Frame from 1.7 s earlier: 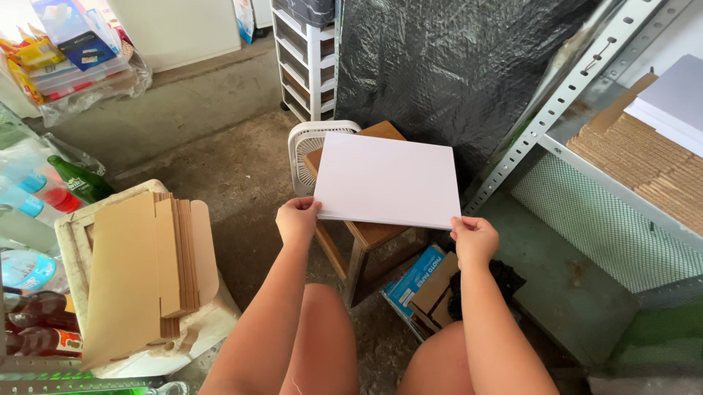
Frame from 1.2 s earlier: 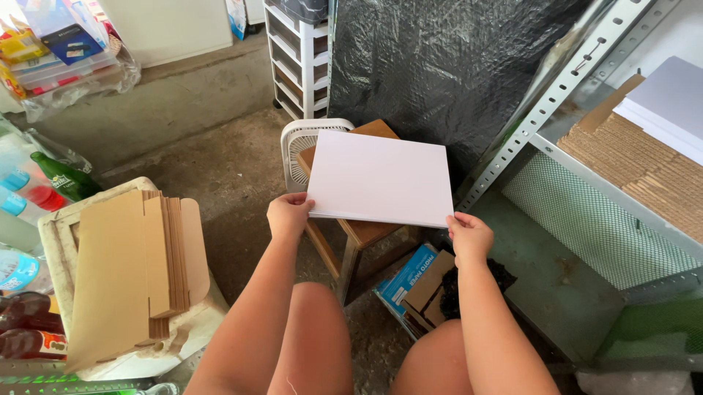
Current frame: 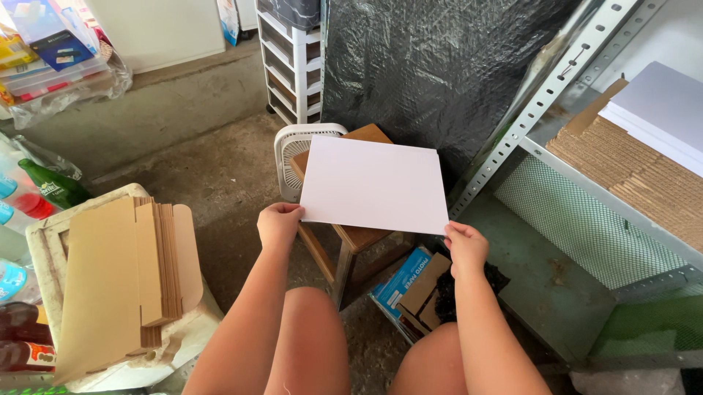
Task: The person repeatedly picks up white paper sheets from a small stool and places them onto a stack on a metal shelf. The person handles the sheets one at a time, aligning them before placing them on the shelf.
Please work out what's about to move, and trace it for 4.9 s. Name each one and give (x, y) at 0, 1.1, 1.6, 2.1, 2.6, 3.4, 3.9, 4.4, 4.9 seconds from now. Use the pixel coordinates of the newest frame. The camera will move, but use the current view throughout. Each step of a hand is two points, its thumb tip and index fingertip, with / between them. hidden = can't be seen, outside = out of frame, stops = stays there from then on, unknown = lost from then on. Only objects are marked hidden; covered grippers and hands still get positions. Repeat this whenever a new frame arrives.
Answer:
white paper sheet: (375, 184) (374, 213) (373, 213) (374, 214) (372, 213) (449, 226) (621, 219) outside outside
left hand: (301, 212)/(299, 210) (294, 236)/(293, 216) (303, 236)/(294, 216) (305, 236)/(294, 217) (304, 234)/(295, 216) (352, 238)/(343, 209) (492, 235)/(467, 180) (603, 170)/(571, 133) (627, 133)/(611, 99)
right hand: (445, 227)/(449, 222) (448, 247)/(454, 233) (446, 249)/(452, 235) (444, 253)/(452, 237) (444, 254)/(452, 239) (557, 308)/(561, 282) outside outside outside

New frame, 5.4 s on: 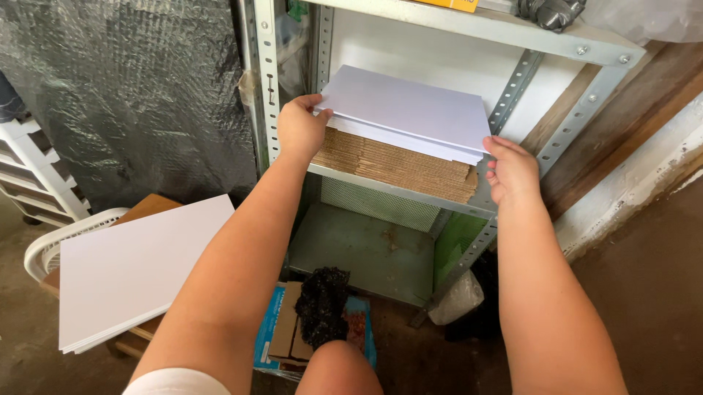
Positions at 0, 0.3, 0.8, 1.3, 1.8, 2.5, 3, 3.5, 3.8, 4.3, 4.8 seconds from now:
white paper sheet: (404, 106) (403, 106) (405, 108) (401, 109) (401, 109) (402, 108) (403, 106) (404, 107) (324, 104) stops
left hand: (328, 116)/(318, 102) (328, 112)/(323, 102) (329, 114)/(324, 107) (325, 117)/(321, 111) (312, 133)/(324, 112) (315, 144)/(323, 108) (313, 150)/(324, 106) (312, 152)/(322, 106) (307, 172)/(299, 132) (232, 289)/(229, 271) (94, 358)/(91, 347)
right hand: (482, 137)/(492, 137) (475, 140)/(486, 138) (475, 139)/(483, 138) (472, 142)/(482, 140) (472, 144)/(474, 142) (474, 145)/(476, 143) (476, 146)/(476, 143) (479, 148)/(478, 143) (483, 149)/(492, 140) (392, 185)/(396, 176) (282, 242)/(281, 235)

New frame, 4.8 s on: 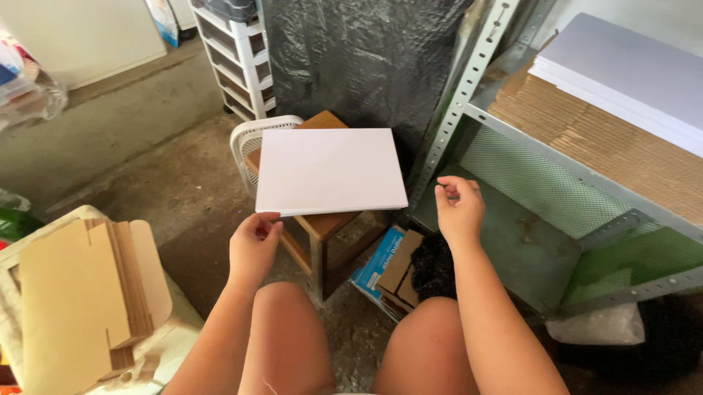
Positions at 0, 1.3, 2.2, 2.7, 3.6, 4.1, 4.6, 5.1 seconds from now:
white paper sheet: (330, 169) (322, 168) (323, 166) (324, 166) (325, 167) (326, 168) (323, 172) (326, 190)
left hand: (279, 227)/(277, 218) (275, 200)/(251, 187) (274, 200)/(253, 187) (276, 199)/(254, 187) (277, 200)/(255, 194) (277, 201)/(255, 194) (269, 207)/(253, 198) (264, 223)/(252, 214)
right hand: (439, 188)/(442, 182) (381, 193)/(397, 180) (379, 193)/(401, 187) (380, 194)/(401, 189) (382, 194)/(404, 190) (389, 203)/(403, 194) (389, 209)/(403, 201) (399, 222)/(413, 217)

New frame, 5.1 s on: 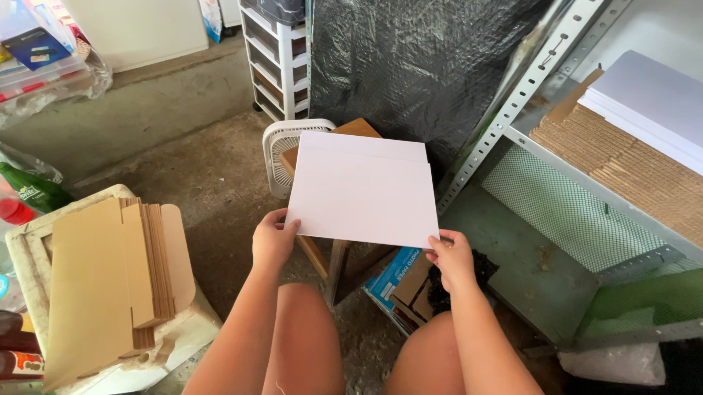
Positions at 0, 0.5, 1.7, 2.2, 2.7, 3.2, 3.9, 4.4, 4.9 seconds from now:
white paper sheet: (364, 197) (364, 203) (390, 203) (543, 220) outside outside outside outside outside
left hand: (299, 223)/(286, 212) (296, 231)/(284, 212) (312, 229)/(299, 212) (431, 255)/(404, 210) (571, 197)/(552, 146) (624, 120)/(606, 85) (616, 102)/(604, 75) (611, 104)/(599, 82) (608, 106)/(595, 88)
right hand: (431, 237)/(443, 233) (435, 246)/(443, 234) (472, 257)/(477, 239) (654, 339)/(670, 311) outside outside outside outside outside

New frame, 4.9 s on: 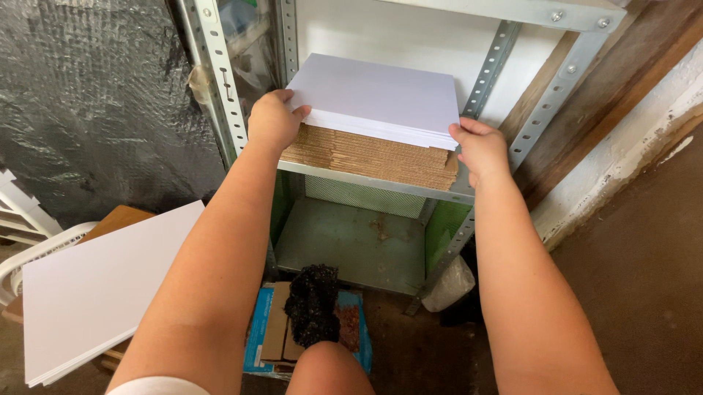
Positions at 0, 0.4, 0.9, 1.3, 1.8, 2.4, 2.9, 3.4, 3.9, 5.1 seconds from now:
left hand: (304, 111)/(289, 99) (303, 110)/(289, 99) (294, 110)/(288, 96) (294, 133)/(290, 94) (288, 137)/(287, 96) (284, 139)/(287, 94) (289, 165)/(276, 122) (184, 274)/(181, 262) (60, 350)/(42, 336) (74, 360)/(63, 348)
right hand: (449, 125)/(458, 122) (451, 127)/(460, 123) (450, 129)/(450, 123) (449, 129)/(450, 123) (450, 127)/(448, 123) (450, 128)/(447, 124) (456, 137)/(468, 126) (372, 185)/(372, 179) (279, 229)/(273, 227) (217, 281)/(224, 263)

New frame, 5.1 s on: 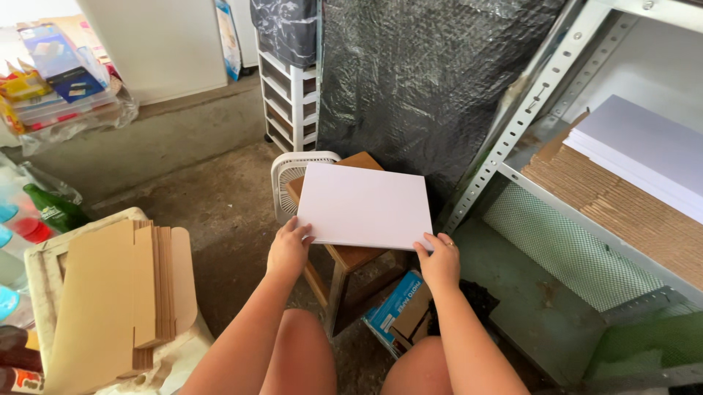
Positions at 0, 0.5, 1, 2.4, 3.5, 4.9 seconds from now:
white paper sheet: (365, 205) (365, 205) (365, 205) (365, 205) (364, 205) (366, 223)
left hand: (311, 240)/(309, 229) (311, 239)/(308, 229) (311, 242)/(308, 231) (309, 242)/(307, 231) (301, 232)/(295, 223) (303, 246)/(285, 232)
right hand: (415, 246)/(425, 236) (409, 251)/(422, 237) (414, 253)/(423, 240) (417, 251)/(426, 238) (426, 247)/(435, 239) (430, 258)/(442, 253)

